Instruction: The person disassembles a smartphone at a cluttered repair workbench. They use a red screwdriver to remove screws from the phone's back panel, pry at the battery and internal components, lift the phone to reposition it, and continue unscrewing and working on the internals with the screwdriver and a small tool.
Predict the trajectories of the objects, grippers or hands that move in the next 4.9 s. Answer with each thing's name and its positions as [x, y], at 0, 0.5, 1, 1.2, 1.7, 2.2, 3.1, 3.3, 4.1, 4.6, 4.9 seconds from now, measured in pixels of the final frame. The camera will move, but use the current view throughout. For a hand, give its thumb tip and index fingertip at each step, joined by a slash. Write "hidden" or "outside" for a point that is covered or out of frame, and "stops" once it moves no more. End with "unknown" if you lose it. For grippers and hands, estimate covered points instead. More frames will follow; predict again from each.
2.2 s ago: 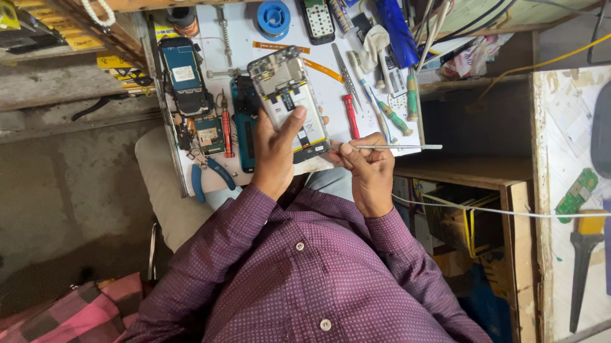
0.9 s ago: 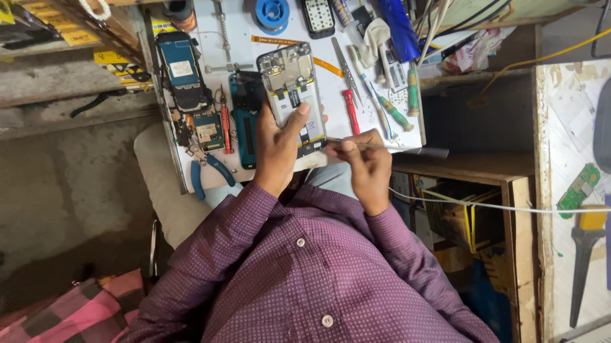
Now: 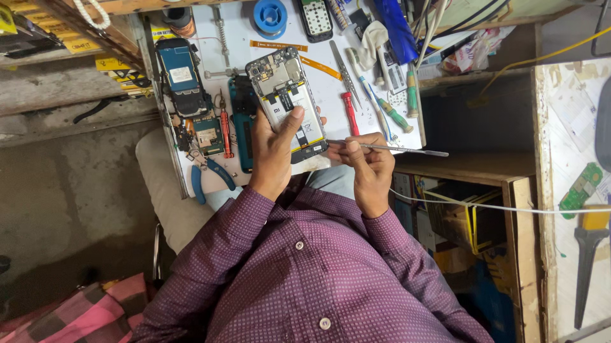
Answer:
opened smartphone with white battery: [287, 105] [288, 107] [292, 106] [289, 106] [288, 105] [288, 102] [287, 96] [287, 96] [285, 99] [262, 121] [283, 127]
thin metal pry tool: [387, 148] [386, 146] [379, 141] [372, 140] [378, 138] [402, 136] [358, 127] [363, 125] [363, 114] [336, 112] [328, 110]
left hand: [298, 111]/[291, 96] [299, 112]/[292, 96] [302, 111]/[299, 97] [299, 109]/[297, 95] [298, 107]/[296, 93] [295, 106]/[291, 87] [293, 104]/[295, 80] [293, 104]/[295, 81] [294, 112]/[290, 85] [270, 133]/[263, 108] [292, 144]/[283, 120]
right hand: [353, 142]/[350, 141] [349, 144]/[348, 143] [352, 142]/[349, 144] [352, 141]/[348, 143] [355, 135]/[348, 136] [366, 136]/[359, 136] [334, 137]/[336, 122] [335, 135]/[335, 122] [344, 130]/[342, 121] [334, 134]/[333, 113] [345, 133]/[343, 110]

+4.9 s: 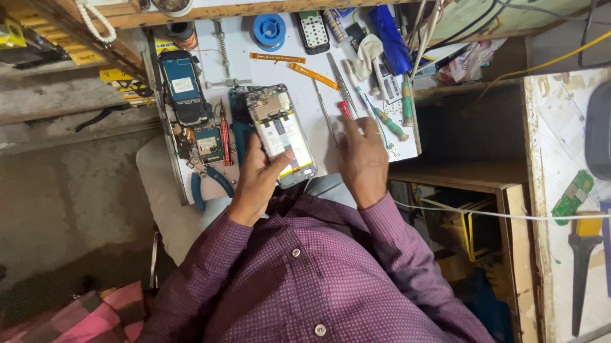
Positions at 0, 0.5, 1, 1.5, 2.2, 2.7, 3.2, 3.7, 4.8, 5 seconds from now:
opened smartphone with white battery: [282, 135] [292, 132] [296, 124] [305, 121] stops
red precision screwdriver: [347, 118] [365, 120] [378, 150] [361, 158] [354, 161] [352, 167] [339, 171] [341, 164] [336, 161] [335, 162]
left hand: [290, 153]/[282, 129] [302, 152]/[292, 129] [309, 148]/[295, 123] [316, 143]/[302, 118] stops
right hand: [343, 142]/[340, 119] [363, 143]/[363, 119] [358, 158]/[389, 131] [351, 162]/[385, 137] [346, 165]/[378, 141] [342, 170]/[368, 155] [334, 171]/[345, 159] [345, 169]/[358, 147] [337, 169]/[355, 143] [334, 169]/[353, 146]

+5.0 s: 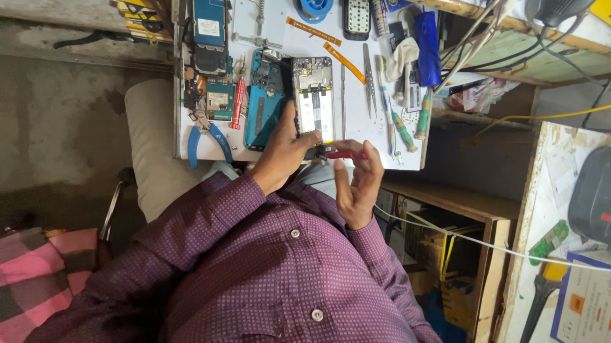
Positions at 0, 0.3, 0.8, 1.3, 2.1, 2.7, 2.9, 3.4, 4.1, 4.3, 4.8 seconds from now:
opened smartphone with white battery: [313, 106] [313, 107] [313, 106] [314, 106] [313, 107] [333, 108] [331, 110] stops
red precision screwdriver: [343, 154] [343, 155] [341, 155] [348, 153] [368, 146] [398, 146] [397, 145] [349, 127] [384, 132] stops
left hand: [319, 136]/[312, 102] [319, 136]/[311, 103] [319, 135]/[311, 103] [319, 134]/[313, 104] [318, 133]/[314, 105] [326, 130]/[318, 98] [318, 137]/[312, 103] [298, 149]/[297, 137] [276, 129]/[271, 126] [296, 117]/[291, 103] [324, 84]/[308, 65]
right hand: [332, 163]/[362, 144] [337, 161]/[368, 141] [335, 161]/[366, 141] [338, 159]/[373, 138] [358, 151]/[403, 126] [387, 148]/[434, 132] [384, 148]/[431, 131] [332, 136]/[375, 107] [366, 147]/[374, 132] [361, 155]/[361, 133] [317, 159]/[337, 131]

